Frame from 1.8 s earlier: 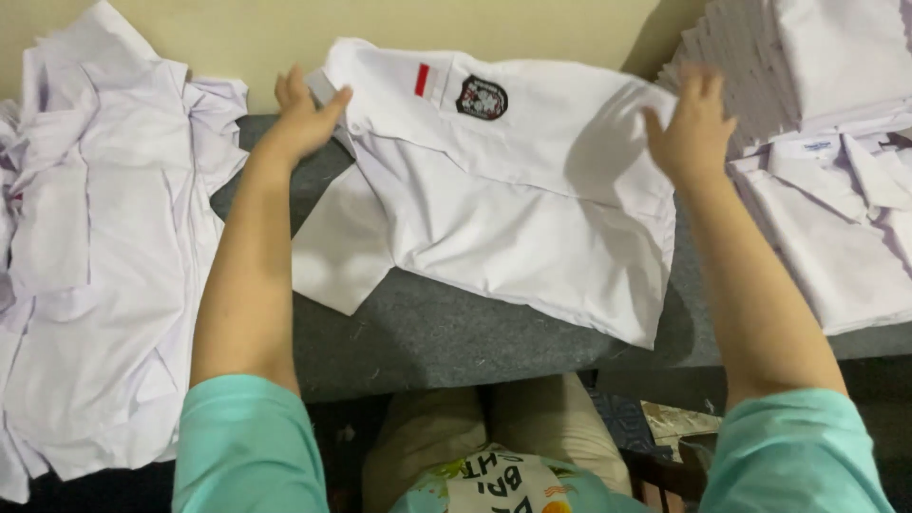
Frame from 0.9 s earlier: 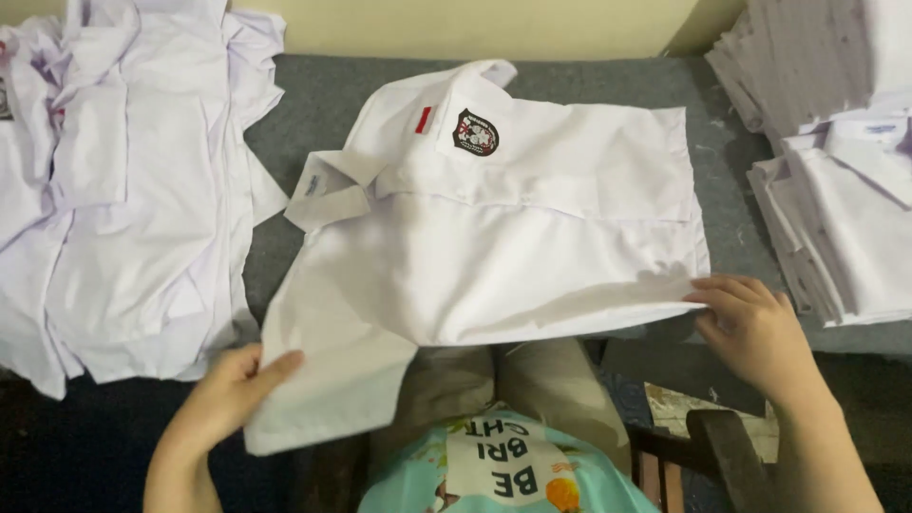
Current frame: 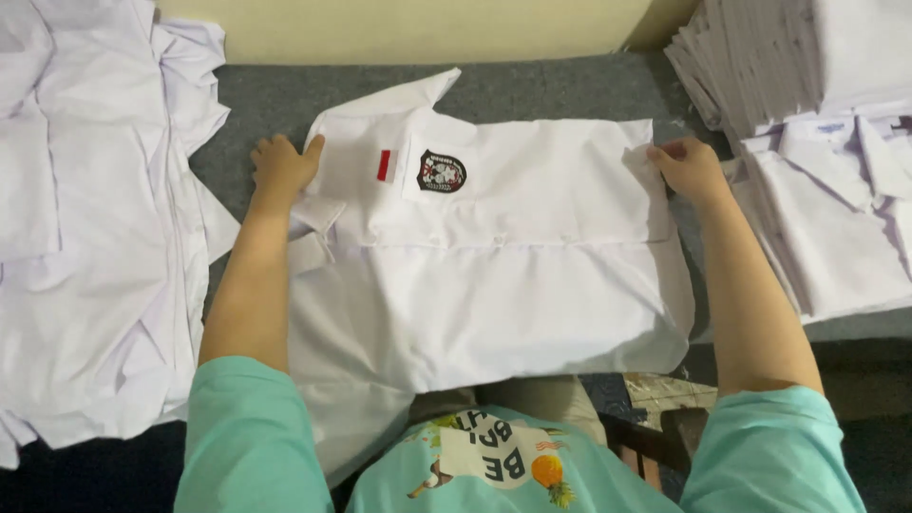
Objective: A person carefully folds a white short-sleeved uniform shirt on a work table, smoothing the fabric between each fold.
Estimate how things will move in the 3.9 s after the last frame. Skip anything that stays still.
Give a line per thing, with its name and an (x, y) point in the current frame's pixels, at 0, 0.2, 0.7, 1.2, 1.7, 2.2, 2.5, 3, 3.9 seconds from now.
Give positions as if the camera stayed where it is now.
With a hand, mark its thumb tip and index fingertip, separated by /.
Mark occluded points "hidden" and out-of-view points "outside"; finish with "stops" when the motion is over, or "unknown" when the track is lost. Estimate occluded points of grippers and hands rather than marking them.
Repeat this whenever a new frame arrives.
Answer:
white short-sleeved uniform shirt with badge: (482, 256) (481, 260) (477, 228) (476, 202) (465, 192) (466, 194) (465, 197) (464, 214) (468, 207)
left hand: (321, 134)/(281, 141) (343, 105)/(325, 136) (301, 42)/outside (281, 169)/(237, 136) (293, 315)/(276, 319) (291, 333)/(265, 326) (288, 350)/(267, 332) (220, 337)/(191, 318) (303, 259)/(292, 243)
right hand: (654, 151)/(666, 147) (637, 128)/(650, 134) (668, 71)/(675, 76) (659, 154)/(674, 139) (676, 285)/(694, 288) (691, 299)/(699, 313) (675, 309)/(690, 328) (711, 297)/(714, 303) (654, 194)/(666, 184)

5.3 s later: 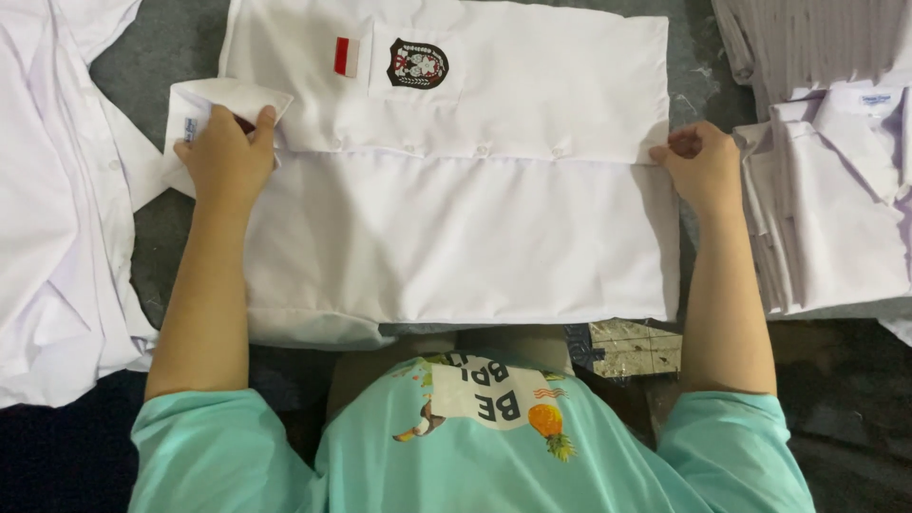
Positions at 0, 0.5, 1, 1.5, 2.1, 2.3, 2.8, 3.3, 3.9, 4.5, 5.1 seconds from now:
left hand: (270, 110)/(243, 127) (244, 118)/(233, 135) (369, 200)/(332, 162) (269, 224)/(241, 193) (218, 235)/(188, 234) (204, 229)/(197, 250) (202, 238)/(197, 245) (204, 98)/(149, 63) outside outside outside
right hand: (656, 148)/(676, 141) (659, 151)/(678, 145) (573, 195)/(594, 159) (594, 238)/(609, 208) (673, 261)/(690, 255) (668, 263)/(677, 271) (679, 260)/(681, 267) (708, 134)/(715, 138) (666, 9)/(660, 39) (657, 27)/(665, 28) (648, 37)/(666, 32)

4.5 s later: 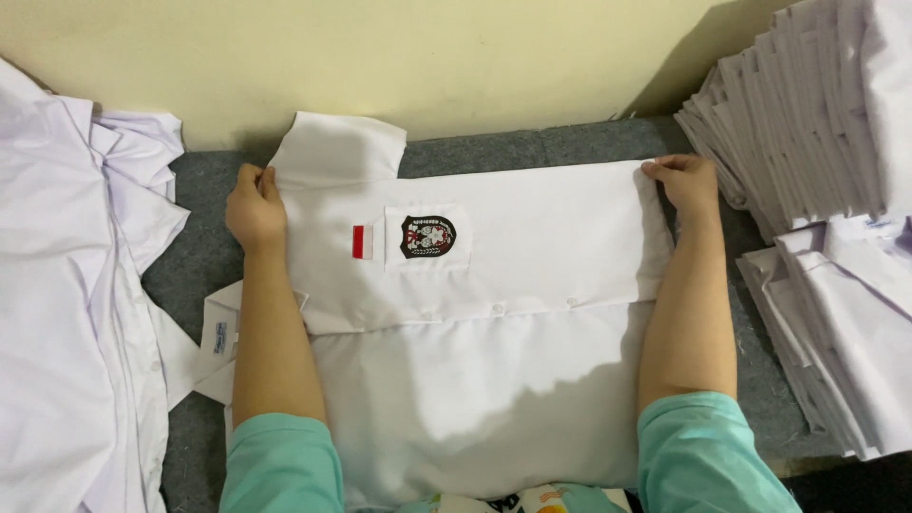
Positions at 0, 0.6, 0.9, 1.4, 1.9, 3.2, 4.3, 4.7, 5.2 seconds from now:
white short-sleeved uniform shirt with badge: (459, 321) (458, 323) (463, 323) (464, 324) (462, 320) (464, 299) (464, 291) (466, 299) (467, 299)
left hand: (268, 170)/(265, 180) (268, 172)/(263, 185) (273, 182)/(267, 179) (373, 184)/(316, 169) (346, 176)/(288, 170) (373, 216)/(340, 196) (379, 222)/(357, 201) (417, 203)/(396, 174) (373, 207)/(351, 183)
right hand: (640, 169)/(649, 167) (634, 183)/(650, 174) (648, 169)/(670, 147) (545, 165)/(575, 148) (617, 150)/(648, 143) (584, 207)/(597, 185) (545, 208)/(565, 184) (506, 212)/(526, 176) (600, 194)/(622, 171)

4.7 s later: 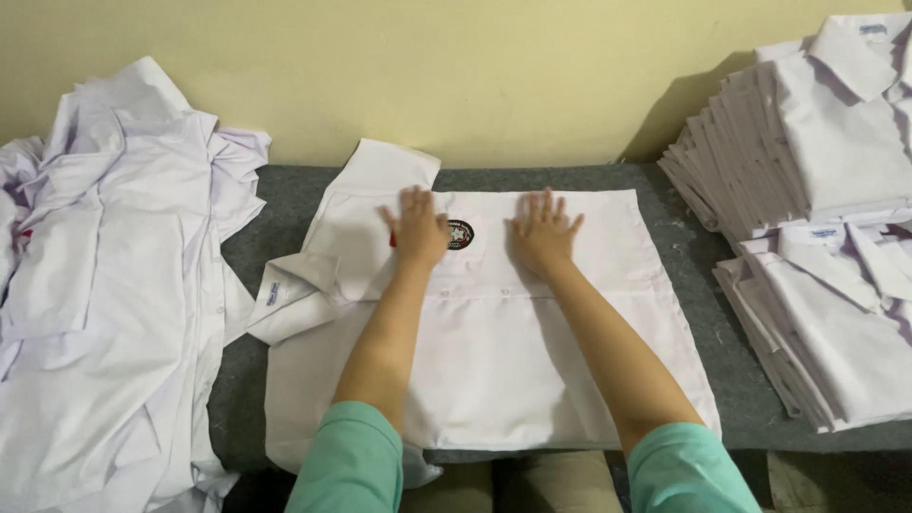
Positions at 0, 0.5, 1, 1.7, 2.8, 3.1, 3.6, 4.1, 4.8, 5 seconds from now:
left hand: (442, 213)/(427, 191) (406, 213)/(391, 196) (401, 226)/(371, 206) (399, 335)/(397, 306) (301, 394)/(290, 360) (291, 406)/(278, 372) (286, 418)/(270, 402) (263, 407)/(263, 407) (267, 415)/(259, 403) (266, 415)/(262, 404)
right hand: (513, 218)/(530, 195) (590, 210)/(610, 198) (610, 207)/(628, 203) (549, 340)/(557, 308) (681, 366)/(695, 334) (690, 374)/(701, 342) (713, 406)/(701, 372) (553, 426)/(553, 375) (610, 350)/(623, 323) (647, 347)/(664, 325)

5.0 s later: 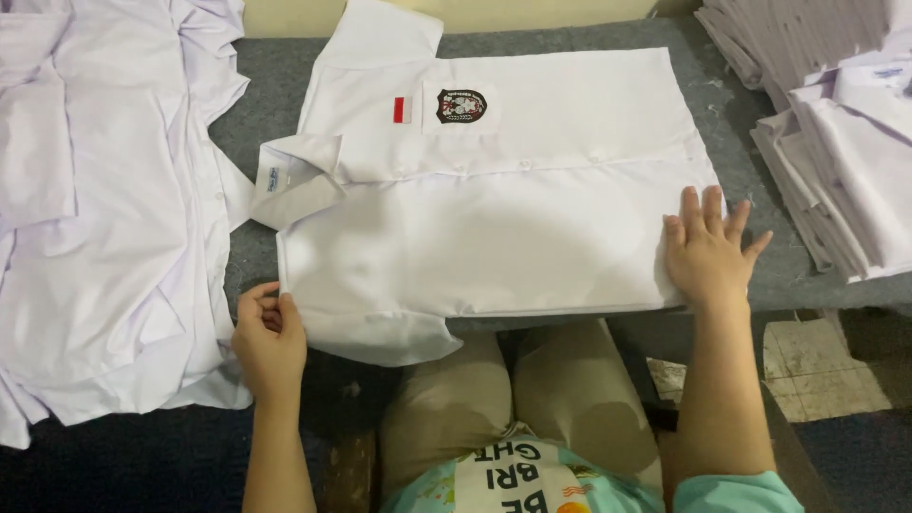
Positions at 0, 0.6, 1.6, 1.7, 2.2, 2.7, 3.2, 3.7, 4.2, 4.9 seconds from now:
white short-sleeved uniform shirt with badge: (490, 174) (485, 173) (484, 181) (484, 179) (489, 181) (489, 177) (474, 183) (474, 184) (486, 186) (487, 187)
left hand: (284, 299)/(278, 289) (487, 229)/(470, 213) (356, 224)/(322, 210) (356, 225)/(322, 212) (459, 237)/(417, 212) (493, 253)/(474, 213) (385, 240)/(358, 213) (309, 192)/(296, 179) (321, 162)/(321, 181) (300, 160)/(308, 175)
right hand: (674, 213)/(692, 193) (470, 277)/(458, 240) (643, 185)/(657, 164) (642, 188)/(657, 164) (638, 201)/(657, 171) (550, 257)/(546, 222) (649, 257)/(660, 228) (620, 243)/(638, 219) (358, 229)/(339, 192) (326, 219)/(310, 177)

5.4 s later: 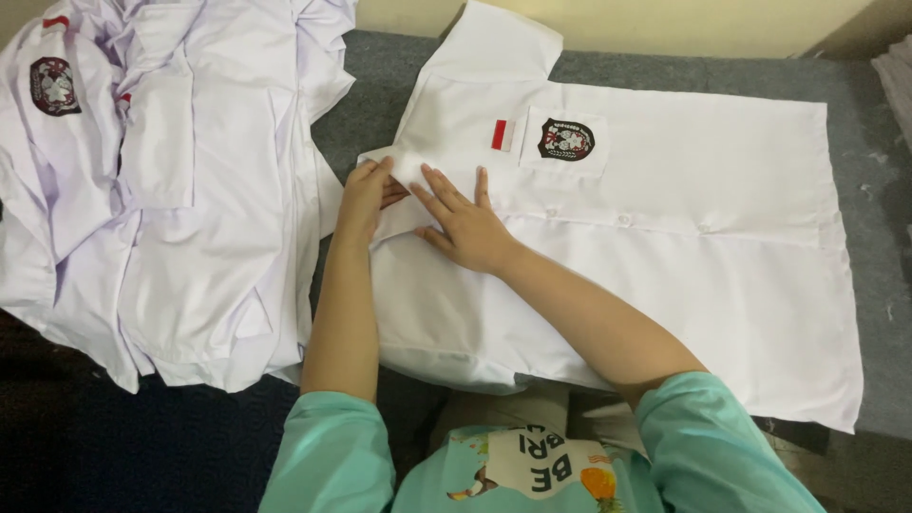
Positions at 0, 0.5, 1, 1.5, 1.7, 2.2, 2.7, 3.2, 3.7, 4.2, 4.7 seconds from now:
left hand: (393, 155)/(396, 169) (427, 177)/(405, 157) (423, 169)/(405, 153) (430, 178)/(405, 156) (430, 178)/(407, 155) (432, 179)/(407, 159) (428, 168)/(409, 156) (426, 184)/(407, 205) (431, 177)/(410, 205) stops
right hand: (415, 232)/(412, 186) (429, 203)/(444, 168) (423, 215)/(440, 171) (429, 202)/(444, 171) (425, 210)/(435, 170) (422, 213)/(429, 170) (441, 192)/(447, 162) (434, 227)/(425, 210) (433, 218)/(424, 207) (438, 218)/(424, 203) (432, 208)/(423, 201)

